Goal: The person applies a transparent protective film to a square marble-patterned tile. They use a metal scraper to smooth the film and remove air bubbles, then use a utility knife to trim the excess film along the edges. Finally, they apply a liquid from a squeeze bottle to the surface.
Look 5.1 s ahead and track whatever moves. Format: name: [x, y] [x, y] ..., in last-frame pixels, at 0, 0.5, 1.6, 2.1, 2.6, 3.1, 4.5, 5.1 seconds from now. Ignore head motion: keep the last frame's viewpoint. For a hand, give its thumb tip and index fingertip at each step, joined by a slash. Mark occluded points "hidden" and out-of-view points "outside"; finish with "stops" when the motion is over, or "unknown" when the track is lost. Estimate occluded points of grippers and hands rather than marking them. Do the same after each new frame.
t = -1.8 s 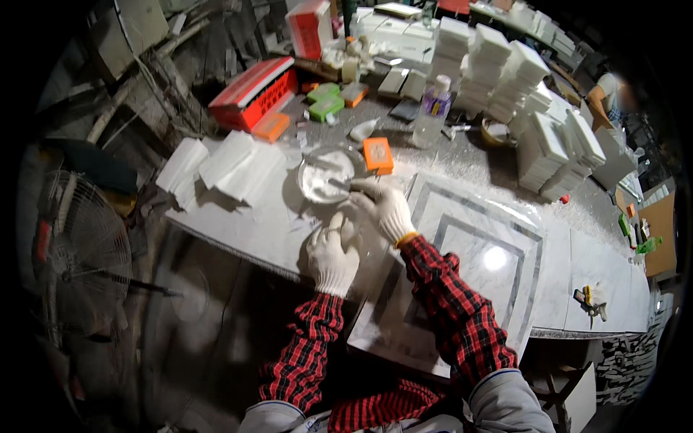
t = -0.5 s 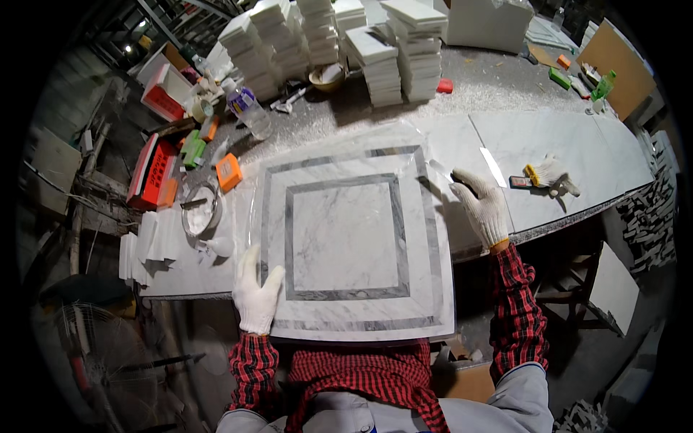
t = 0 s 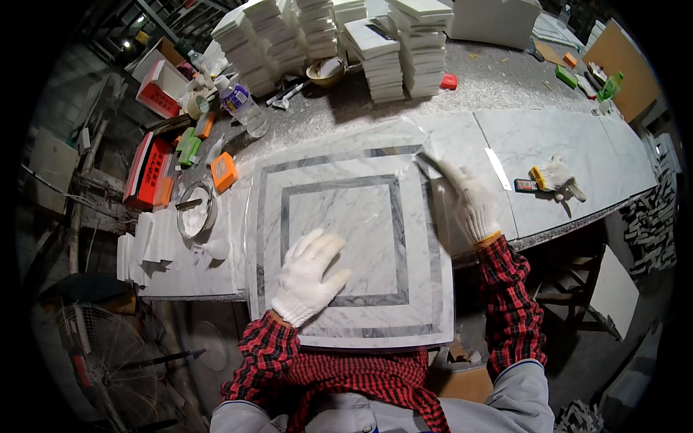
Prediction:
thin metal scraper blade: [429, 163] [472, 163] [462, 166] [461, 165] [462, 163] [471, 160] [483, 178] [453, 172]
left hand: [344, 272]/[338, 242] [374, 249]/[383, 216] [400, 187]/[414, 159] [380, 214]/[386, 188] [350, 192]/[363, 170] [380, 198]/[375, 177] [421, 274]/[412, 238] [408, 275]/[387, 232]
right hand: [444, 179]/[446, 163] [478, 182]/[484, 168] [469, 184]/[474, 173] [470, 182]/[474, 171] [470, 181]/[473, 170] [481, 178]/[482, 166] [493, 185]/[496, 176] [460, 189]/[465, 176]

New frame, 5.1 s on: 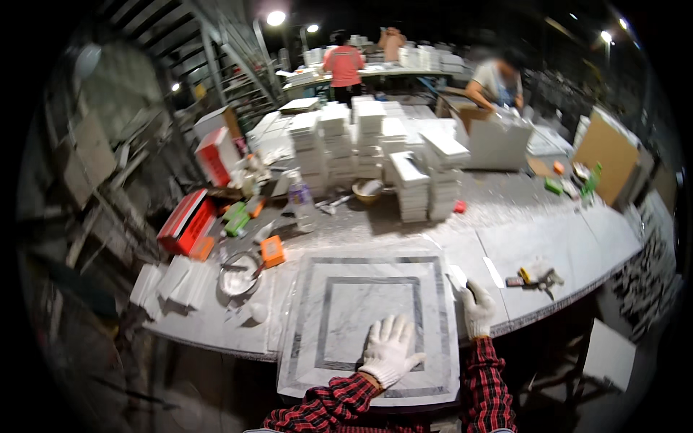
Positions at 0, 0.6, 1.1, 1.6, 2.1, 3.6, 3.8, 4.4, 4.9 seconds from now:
left hand: [421, 355]/[405, 321] [427, 342]/[406, 310] unknown

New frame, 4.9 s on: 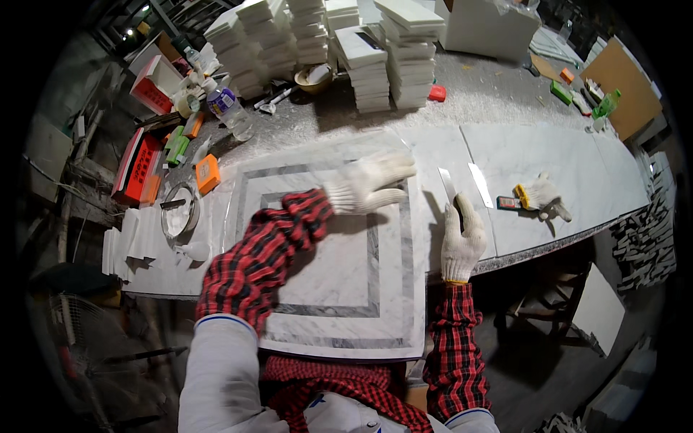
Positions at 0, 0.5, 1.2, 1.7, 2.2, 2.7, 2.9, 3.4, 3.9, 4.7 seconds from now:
square marble tile with grey inlaid borders: [319, 252] [319, 252] [324, 247] [323, 252] [323, 239] [328, 226] [328, 223] [320, 227] [338, 234] [333, 236]
thin metal scraper blade: [448, 185] [448, 182] [438, 260] [420, 280] [411, 286] [367, 299] [381, 285] [384, 270] [357, 310] [457, 291]
left hand: [398, 205]/[409, 185] [362, 244]/[371, 218] [271, 297]/[249, 274] [268, 282]/[252, 257] [265, 240]/[254, 219] [269, 200]/[264, 183] [268, 205]/[263, 186] [285, 251]/[263, 234] [282, 238]/[268, 218] [380, 308]/[381, 277]
right hand: [450, 207]/[460, 196] [452, 204]/[460, 193] [443, 285]/[447, 265] [429, 302]/[432, 284] [414, 309]/[420, 294] [374, 319]/[381, 306] [388, 307]/[392, 293] [394, 290]/[391, 276] [363, 325]/[356, 314] [463, 313]/[467, 302]

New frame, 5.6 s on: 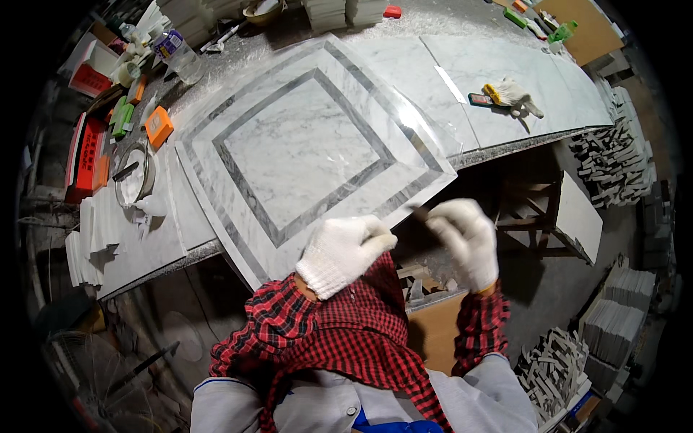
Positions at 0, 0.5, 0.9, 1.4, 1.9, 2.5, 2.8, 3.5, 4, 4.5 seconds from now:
thin metal scraper blade: [420, 214] [426, 156] [427, 154] [427, 157] [426, 160] [444, 167] [422, 182] [427, 196] [436, 175] [435, 173]
left hand: [390, 238]/[385, 235] [419, 218]/[412, 145] [415, 206]/[415, 145] [417, 204]/[418, 147] [417, 205]/[420, 149] [359, 182]/[343, 119] [379, 178]/[363, 159] [352, 215]/[347, 214] [280, 119]/[275, 90] [281, 116]/[276, 89]
right hand: [434, 222]/[436, 214] [444, 159]/[433, 146] [440, 164]/[431, 150] [438, 165]/[431, 152] [438, 170]/[431, 157] [451, 182]/[451, 168] [426, 209]/[428, 187] [430, 219]/[433, 206] [438, 195]/[447, 165] [436, 192]/[443, 169]

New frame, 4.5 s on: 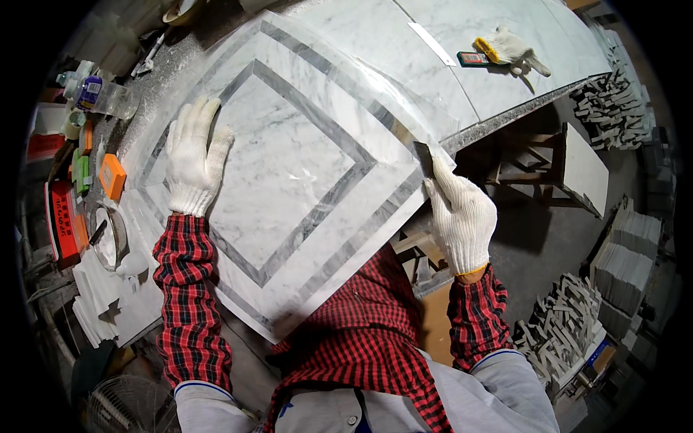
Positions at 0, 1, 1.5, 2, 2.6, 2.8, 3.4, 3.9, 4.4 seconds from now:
square marble tile with grey inlaid borders: [276, 168] [280, 166] [280, 168] [276, 166] [262, 174] stops
thin metal scraper blade: [424, 160] [424, 153] [417, 154] [408, 142] [395, 139] [395, 141] stops
left hand: [227, 132]/[213, 101] [229, 125]/[214, 96] [230, 126]/[216, 96] [231, 128]/[215, 101] [390, 208]/[386, 135] [387, 206]/[392, 137] [392, 202]/[390, 138] stops
right hand: [429, 183]/[433, 155] [435, 175]/[439, 149] [433, 171]/[434, 150] [439, 153]/[425, 133] [419, 153]/[404, 137] stops

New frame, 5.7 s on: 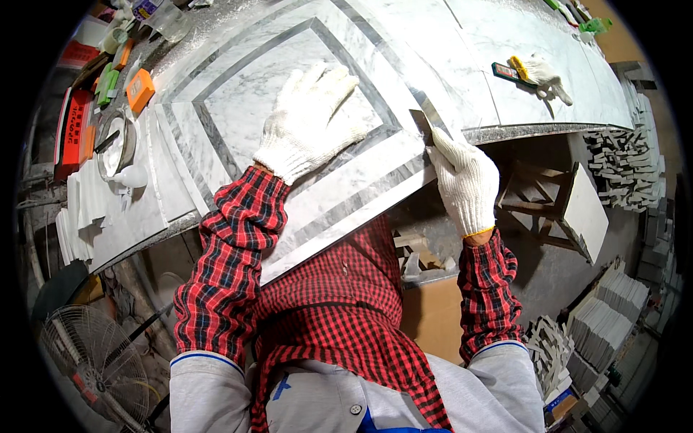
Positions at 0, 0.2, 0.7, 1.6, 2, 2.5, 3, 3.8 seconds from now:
thin metal scraper blade: [422, 127] [420, 125] [411, 118] [408, 118] [407, 117] [411, 132] [442, 127] [430, 196]
left hand: [363, 128]/[349, 78] [364, 128]/[350, 78] [360, 124]/[348, 77] [363, 124]/[351, 77] [363, 123]/[351, 76] [361, 122]/[349, 79] [367, 124]/[353, 80] [445, 206]/[437, 196]
right hand: [433, 150]/[437, 133] [431, 148]/[435, 130] [421, 142]/[422, 124] [415, 141]/[418, 121] [409, 143]/[416, 124] [410, 148]/[417, 131] [444, 148]/[449, 129] [438, 232]/[440, 208]

